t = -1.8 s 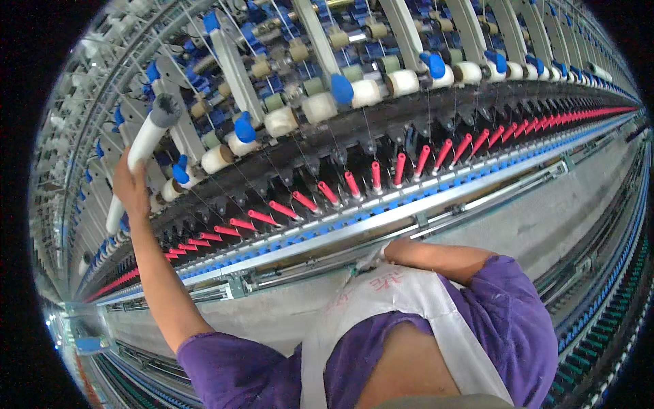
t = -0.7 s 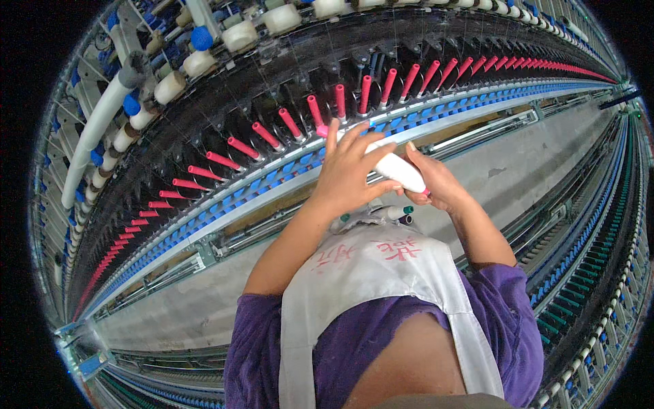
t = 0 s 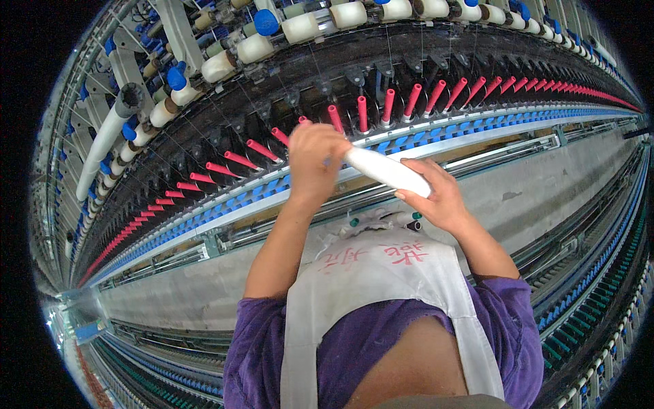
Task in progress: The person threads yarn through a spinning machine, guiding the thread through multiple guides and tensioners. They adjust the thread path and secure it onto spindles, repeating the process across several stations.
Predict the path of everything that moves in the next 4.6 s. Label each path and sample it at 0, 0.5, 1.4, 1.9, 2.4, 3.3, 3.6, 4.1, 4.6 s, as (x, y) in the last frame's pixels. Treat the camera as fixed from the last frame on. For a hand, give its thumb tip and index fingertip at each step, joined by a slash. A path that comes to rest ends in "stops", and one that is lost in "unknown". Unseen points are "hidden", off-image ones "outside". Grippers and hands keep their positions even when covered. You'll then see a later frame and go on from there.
white yarn cop on pink tube: (386, 171) (469, 250) (460, 237) (450, 246) (478, 227) (472, 206) (474, 217) (476, 223) (443, 215)
left hand: (338, 143)/(334, 141) (455, 196)/(453, 199) (359, 161)/(356, 161) (360, 137)/(363, 141) (381, 114)/(386, 115) (395, 182)/(390, 174) (436, 213)/(447, 209) (471, 234)/(489, 221) (430, 210)/(447, 195)
right hand: (402, 193)/(406, 164) (389, 164)/(384, 160) (375, 158)/(371, 147) (375, 137)/(376, 137) (410, 133)/(402, 133) (383, 76)/(377, 73) (380, 98)/(367, 93) outside outside

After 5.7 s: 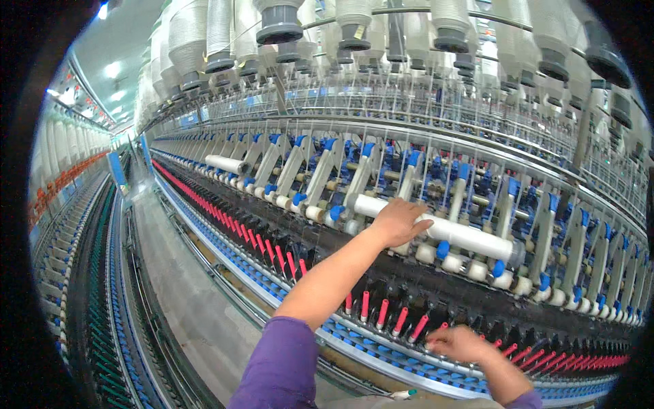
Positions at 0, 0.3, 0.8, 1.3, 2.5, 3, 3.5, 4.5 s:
slim white roving bobbin: (434, 227) (420, 215) stops
slim white roving bobbin: (226, 164) (226, 164) (226, 164) (226, 164) (222, 159) (303, 187) (311, 171) (383, 20)
nearly empty gray roving bobbin: hidden (391, 33) (385, 62) (379, 93) (201, 145) (253, 170) stops
left hand: (425, 222)/(421, 209) (365, 124)/(364, 115) (406, 37)/(402, 33) (402, 80)/(400, 68) (202, 154)/(201, 137) (253, 167)/(256, 159) (303, 153)/(302, 141) (352, 22)/(353, 15)
right hand: (431, 351)/(432, 345) (391, 154)/(394, 152) (367, 149)/(363, 142) (355, 131)/(380, 125) (253, 169)/(248, 153) (321, 257)/(317, 218) (371, 265)/(380, 233) (370, 58)/(391, 56)

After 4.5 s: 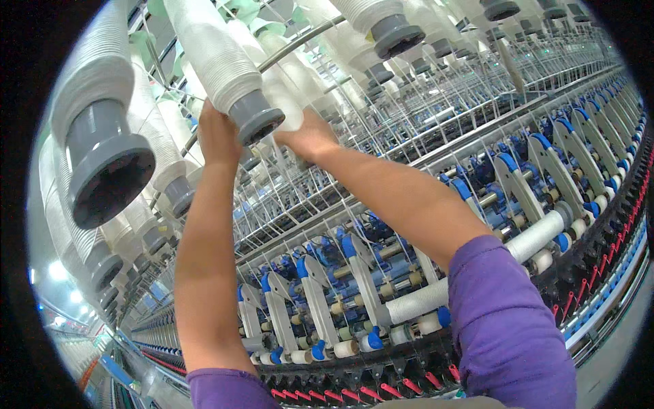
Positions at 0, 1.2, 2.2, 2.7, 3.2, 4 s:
slim white roving bobbin: (268, 82) (267, 73) (291, 107) hidden hidden hidden
left hand: (233, 109)/(229, 100) (240, 82)/(239, 72) (234, 110)/(233, 112) (336, 165)/(334, 171) (312, 126)/(326, 127) (387, 253)/(392, 241)
right hand: (279, 142)/(299, 125) (280, 103)/(283, 110) (307, 112)/(296, 129) (346, 223)/(367, 197) (356, 251)/(366, 252) (402, 219)/(406, 199)

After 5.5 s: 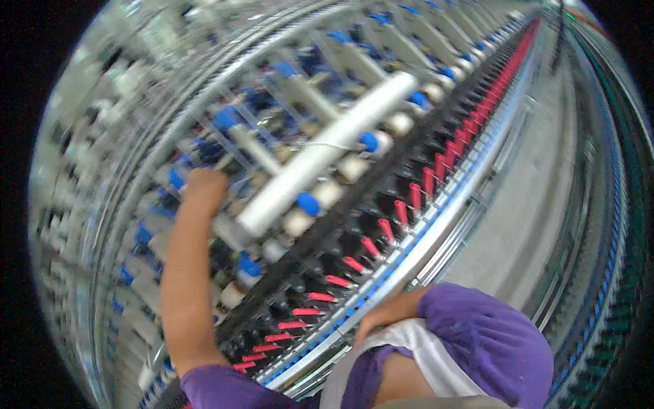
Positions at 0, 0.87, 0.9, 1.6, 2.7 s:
slim white roving bobbin: hidden hidden hidden (155, 405) (136, 371)
right hand: (289, 358)/(285, 347) (137, 179)/(142, 165) (151, 192)/(157, 176) (206, 398)/(175, 383) unknown

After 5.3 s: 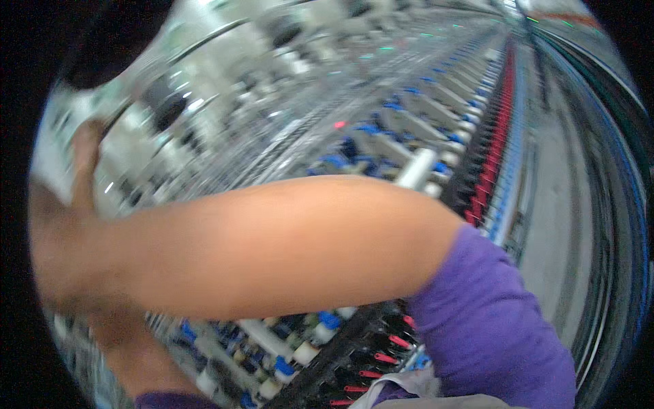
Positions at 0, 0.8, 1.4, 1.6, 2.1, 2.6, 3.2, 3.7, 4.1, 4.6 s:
left hand: (107, 154)/(101, 153) (147, 183)/(156, 178) (137, 266)/(193, 257) unknown

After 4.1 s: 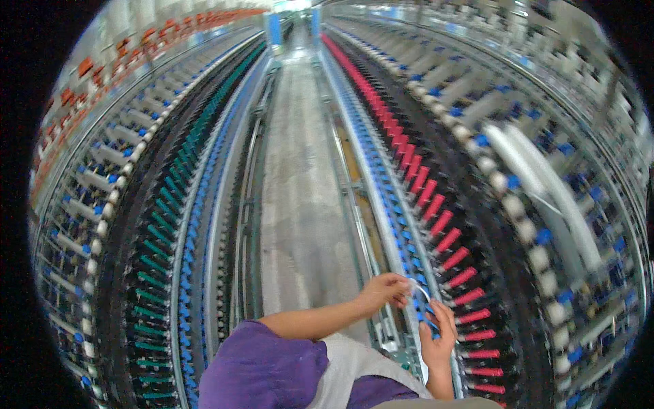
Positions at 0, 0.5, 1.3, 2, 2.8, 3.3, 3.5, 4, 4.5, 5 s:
white yarn cop on pink tube: hidden hidden (304, 96) (300, 59) (305, 47) (312, 42) stops
left hand: (403, 284)/(407, 283) (299, 257)/(301, 271) (271, 113)/(272, 117) (289, 53)/(293, 55) (310, 45)/(310, 47) (315, 40)/(315, 42) (317, 40)/(317, 41) stops
right hand: (426, 321)/(431, 304) (342, 265)/(344, 264) (310, 90)/(311, 96) (302, 58)/(303, 61) (336, 31)/(338, 32) (367, 29)/(370, 29) (369, 30)/(372, 30) (344, 39)/(345, 40) (337, 40)/(338, 39) (350, 35)/(353, 36)

